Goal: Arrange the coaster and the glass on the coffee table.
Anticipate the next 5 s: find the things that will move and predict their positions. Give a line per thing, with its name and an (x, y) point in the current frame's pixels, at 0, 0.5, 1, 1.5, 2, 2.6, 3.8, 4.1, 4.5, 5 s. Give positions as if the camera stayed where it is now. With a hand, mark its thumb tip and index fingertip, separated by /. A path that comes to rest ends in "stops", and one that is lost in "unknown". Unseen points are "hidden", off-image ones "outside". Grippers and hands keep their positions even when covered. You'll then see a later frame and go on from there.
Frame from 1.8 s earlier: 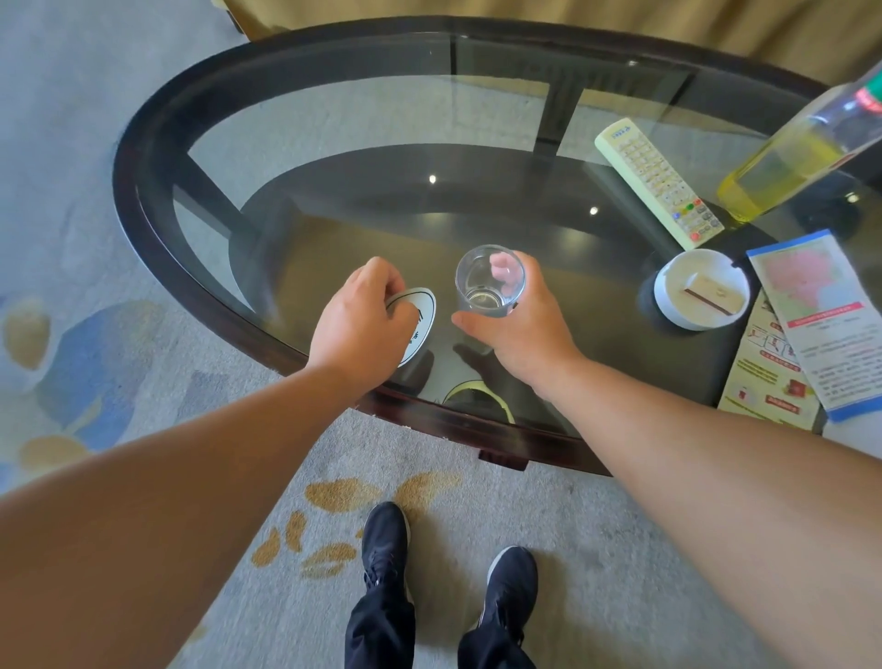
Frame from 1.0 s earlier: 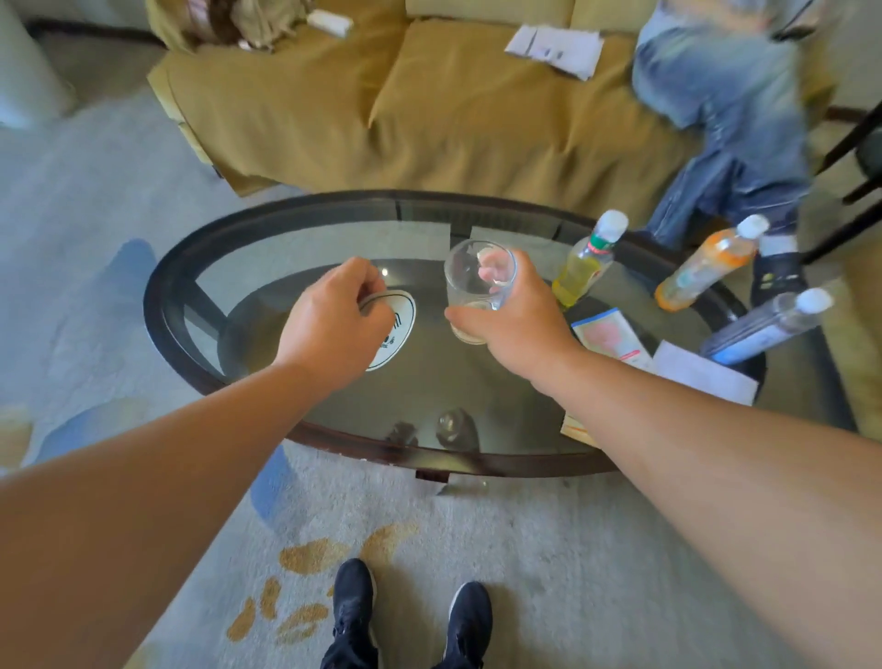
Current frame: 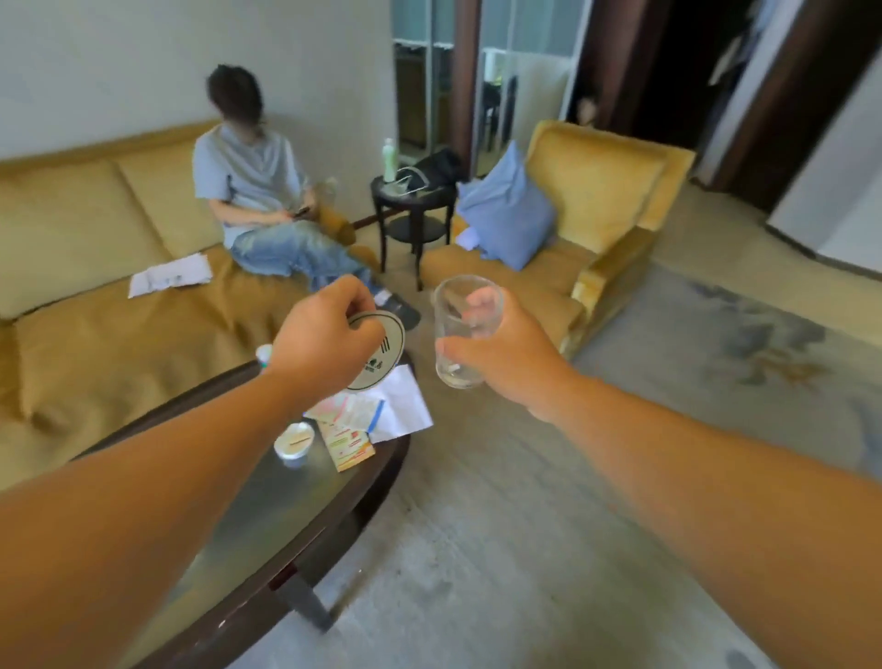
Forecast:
round white coaster with green logo: (373, 349) (798, 349) outside outside outside outside outside outside outside hidden
clear drinking glass: (466, 330) outside outside outside outside hidden hidden outside outside outside
left hand: (368, 323)/(365, 322) (799, 316)/(808, 312) outside outside outside outside outside outside outside unknown
right hand: (433, 346)/(460, 304) outside outside outside outside unknown

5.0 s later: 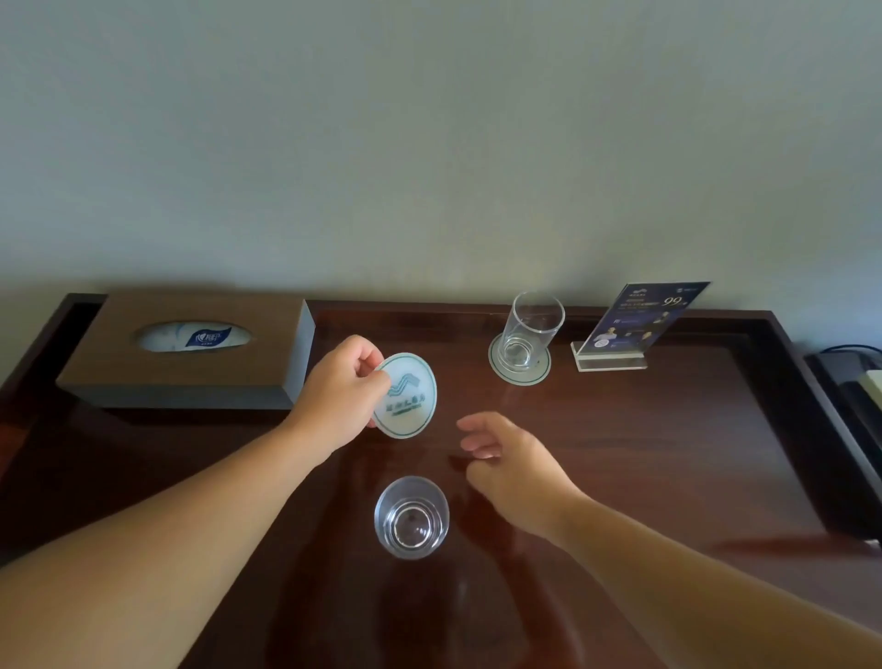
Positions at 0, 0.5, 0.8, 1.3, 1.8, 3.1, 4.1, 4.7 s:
round white coaster with green logo: (404, 396) (434, 362) (427, 369) (422, 366) (434, 343) (434, 355) stops
left hand: (378, 376)/(381, 374) (408, 391)/(408, 381) (390, 357)/(397, 359) (406, 338)/(413, 341) (401, 337)/(399, 329) (427, 374)/(412, 346) (404, 376)/(400, 342) (370, 466)/(387, 422)
right hand: (470, 468)/(454, 424) (469, 376)/(466, 373) (461, 361)/(454, 358) (444, 363)/(446, 355) (458, 338)/(456, 342) (440, 379)/(457, 350) (449, 394)/(456, 346) (469, 488)/(462, 431)

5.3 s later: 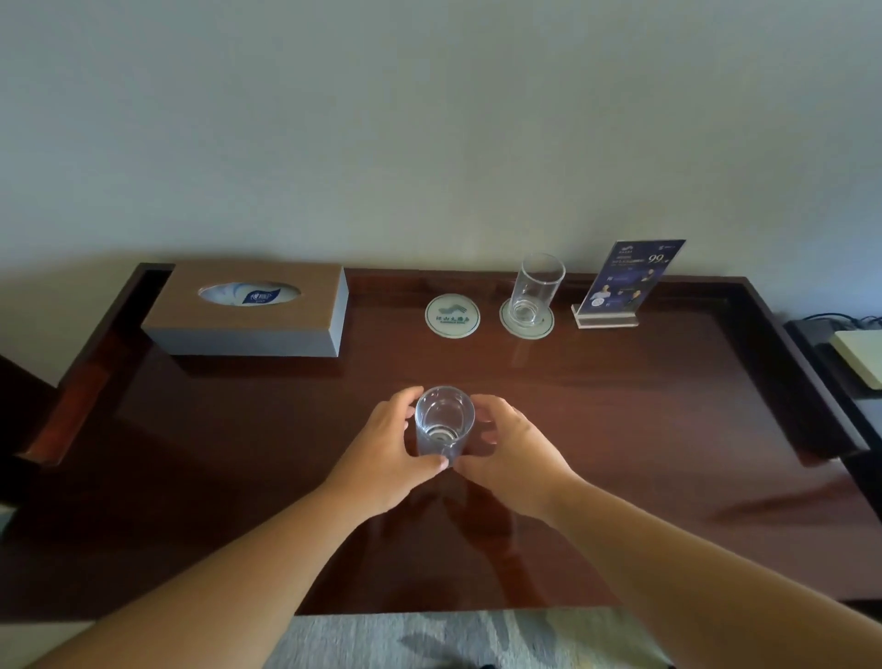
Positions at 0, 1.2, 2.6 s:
clear drinking glass: (444, 423) (460, 303) (455, 289)
left hand: (448, 458)/(427, 386) (482, 324)/(456, 288) (470, 302)/(456, 269)
right hand: (449, 457)/(464, 393) (547, 359)/(550, 317) (494, 313)/(495, 286)

